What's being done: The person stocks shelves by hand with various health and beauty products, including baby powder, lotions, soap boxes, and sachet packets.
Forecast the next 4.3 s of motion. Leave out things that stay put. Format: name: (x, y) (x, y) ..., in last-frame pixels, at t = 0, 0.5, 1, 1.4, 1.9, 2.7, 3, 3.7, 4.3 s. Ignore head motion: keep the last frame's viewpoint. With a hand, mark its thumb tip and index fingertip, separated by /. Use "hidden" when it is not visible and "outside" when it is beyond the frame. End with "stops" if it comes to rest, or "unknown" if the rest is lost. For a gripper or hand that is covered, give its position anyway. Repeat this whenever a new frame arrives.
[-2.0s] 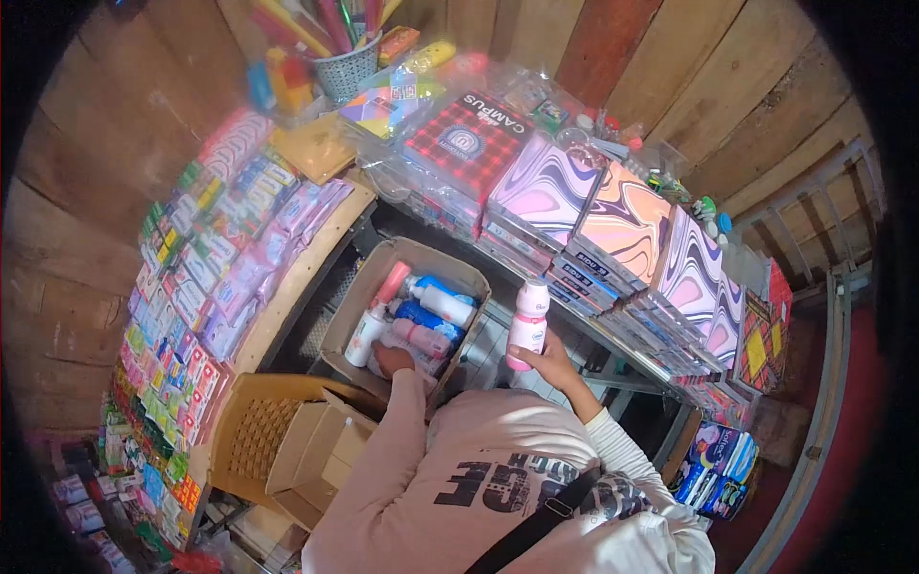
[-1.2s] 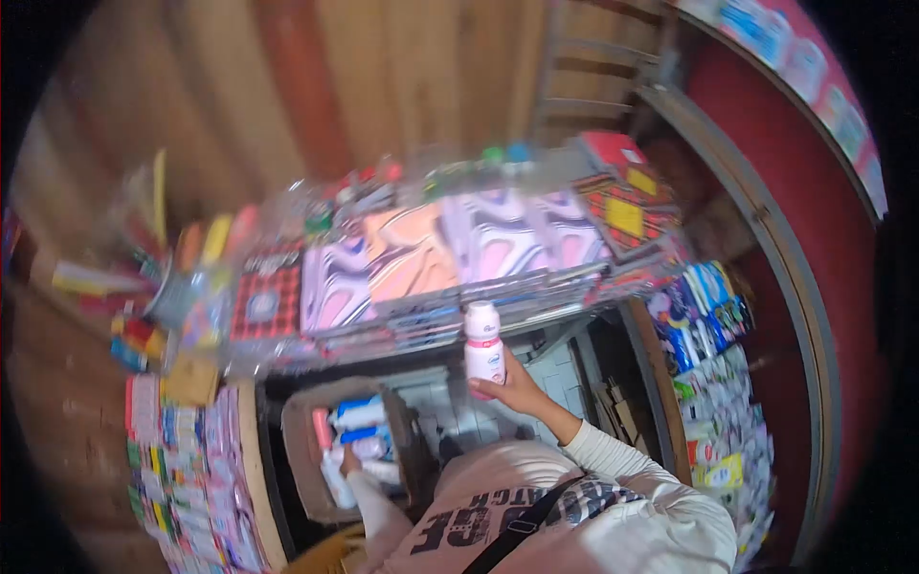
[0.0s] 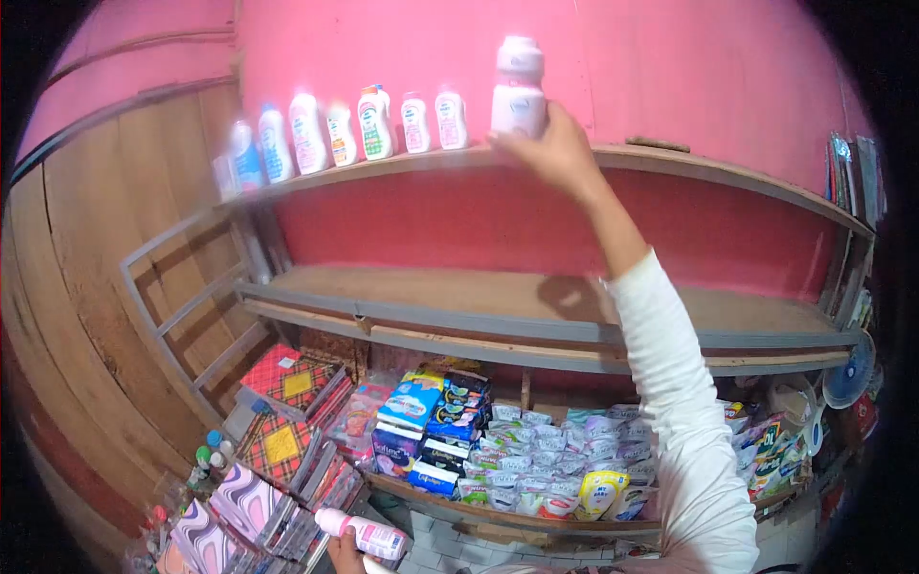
pink baby lotion bottle: (518, 98) (492, 98) stops
pink baby lotion bottle: (363, 534) (358, 486) (356, 460) (378, 357) (513, 199) (535, 101) stops
white Pigeon bottle with green cap: (378, 567) (361, 514) (355, 489) (373, 414) (441, 329) (411, 350) (409, 353) (416, 349) (427, 341)
left hand: (344, 527)/(355, 526) (343, 479)/(346, 478) (342, 450)/(343, 445) (379, 362)/(369, 338) (472, 252)/(452, 246) (416, 263)/(413, 273) (414, 268)/(410, 278) (423, 274)/(418, 281) (438, 265)/(433, 274)
right hand: (493, 138)/(529, 115) (470, 129)/(498, 117) (470, 131)/(505, 116) (402, 363)/(416, 303) (494, 245)/(514, 199) (525, 118)/(534, 111) (524, 118)/(554, 106) (526, 122)/(544, 105) (532, 118)/(534, 101)

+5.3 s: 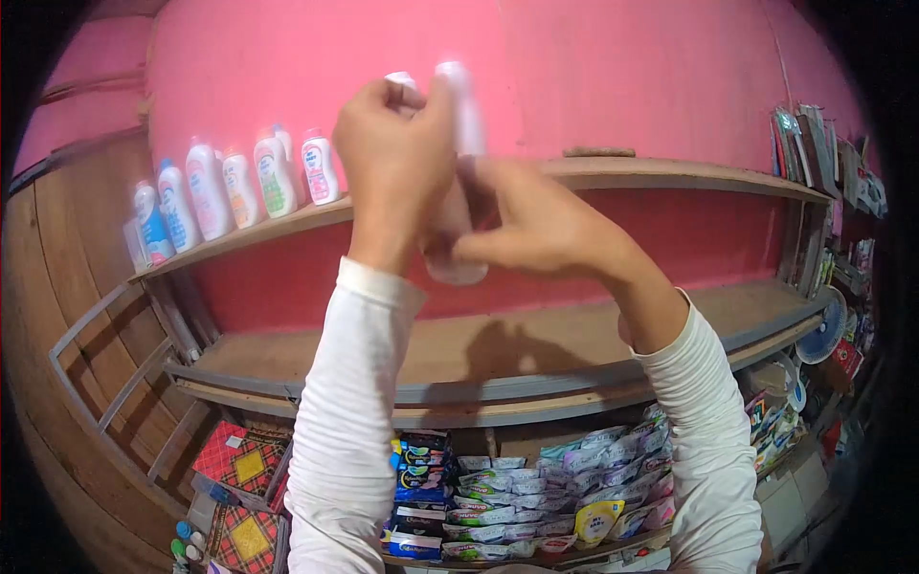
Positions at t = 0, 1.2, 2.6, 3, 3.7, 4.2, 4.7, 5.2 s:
pink baby lotion bottle: (401, 82) (401, 82) (401, 82) (401, 82) (401, 82) (401, 82) (413, 122) (402, 126)
white Pigeon bottle with green cap: (449, 230) (528, 122) (530, 120) (537, 118) (540, 121) (538, 122) (504, 115) (504, 115)
left hand: (446, 75)/(425, 112) (501, 170)/(478, 174) (483, 155)/(456, 153) (492, 158)/(463, 149) (499, 147)/(456, 136) (496, 145)/(461, 141) (428, 150)/(389, 142) (438, 164)/(400, 160)
right hand: (448, 253)/(451, 208) (514, 132)/(528, 119) (511, 155)/(521, 151) (508, 156)/(522, 151) (507, 156)/(531, 149) (510, 145)/(538, 138) (456, 89)/(478, 63) (439, 95)/(458, 82)

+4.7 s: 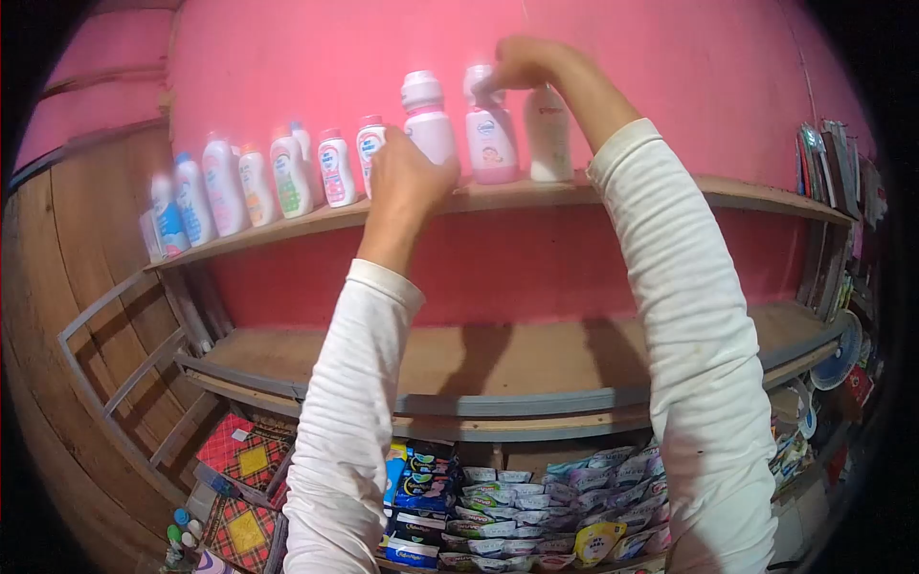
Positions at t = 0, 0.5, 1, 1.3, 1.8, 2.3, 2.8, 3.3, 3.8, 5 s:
pink baby lotion bottle: (429, 126) (429, 128) (426, 125) (430, 127) (431, 129) (434, 130) (434, 130) (432, 130) (409, 136) hidden
pink baby lotion bottle: (490, 129) (479, 118) (456, 111) (462, 120) (457, 113) (457, 113) (457, 113) (457, 113) hidden hidden
white Pigeon bottle with green cap: (547, 133) (547, 133) (547, 133) (547, 133) (547, 133) (528, 132) (500, 133) (497, 133) (483, 135) hidden
left hand: (447, 156)/(407, 146) (457, 171)/(418, 165) (457, 175)/(420, 174) (460, 175)/(422, 173) (465, 174)/(423, 174) (469, 172)/(425, 177) (466, 172)/(426, 180) (465, 171)/(426, 180) (389, 417)/(365, 396) outside
right hand: (478, 93)/(502, 66) (461, 98)/(481, 85) (444, 104)/(452, 107) (446, 105)/(455, 107) (487, 59)/(509, 26) (543, 163)/(542, 147) (510, 169)/(516, 153) (509, 174)/(514, 154) (510, 302)/(524, 264) outside

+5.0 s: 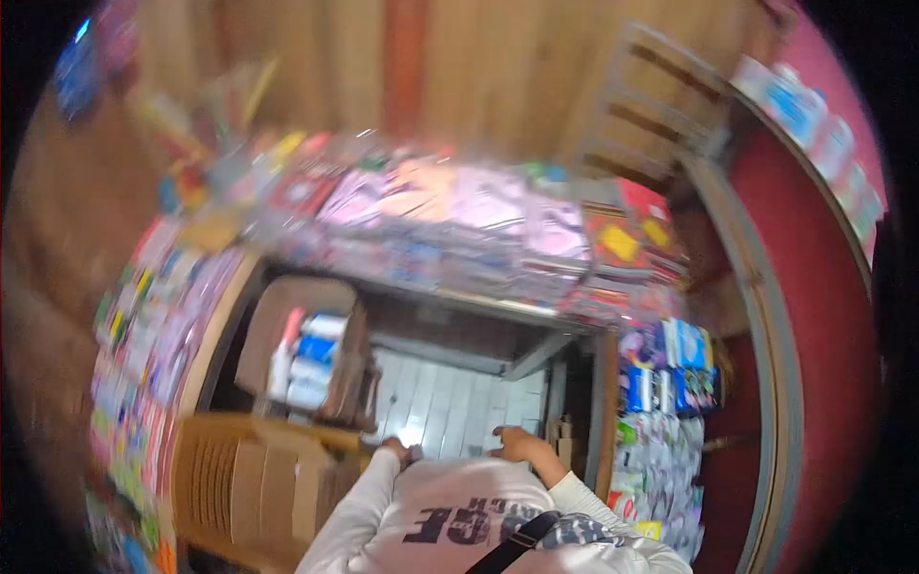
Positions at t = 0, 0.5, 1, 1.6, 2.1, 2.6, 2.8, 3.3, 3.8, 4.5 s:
white pump bottle: (279, 372) (279, 372) (279, 372) (276, 367) (282, 367) (317, 294) (348, 289) (394, 311) (438, 322) (596, 422)
white pump bottle: (324, 327) (324, 327) (324, 327) (324, 327) (324, 327) (324, 327) (324, 327) (334, 328) (315, 319) (484, 371)
left hand: (407, 449)/(396, 450) (361, 447)/(354, 452) (330, 393)/(333, 405) (289, 367)/(268, 365) (292, 362)/(268, 358) (314, 286)/(311, 282) (317, 278)/(323, 285) (338, 316)/(327, 340) (308, 312)/(316, 312) (473, 352)/(494, 360)
right hand: (489, 454)/(496, 433) (426, 426)/(424, 405) (400, 355)/(391, 341) (361, 330)/(355, 323) (366, 318)/(366, 311) (320, 315)/(321, 292) (331, 306)/(337, 286) (370, 323)/(388, 302) (413, 333)/(437, 307) (604, 428)/(613, 412)

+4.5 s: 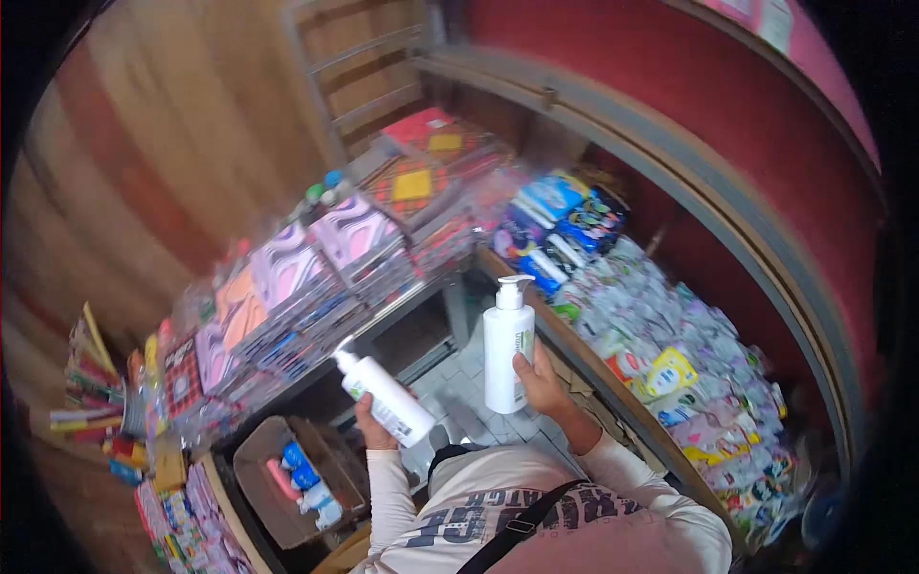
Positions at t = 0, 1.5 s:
white pump bottle: (386, 397) (613, 243)
left hand: (360, 396)/(387, 382) (601, 233)/(623, 220)

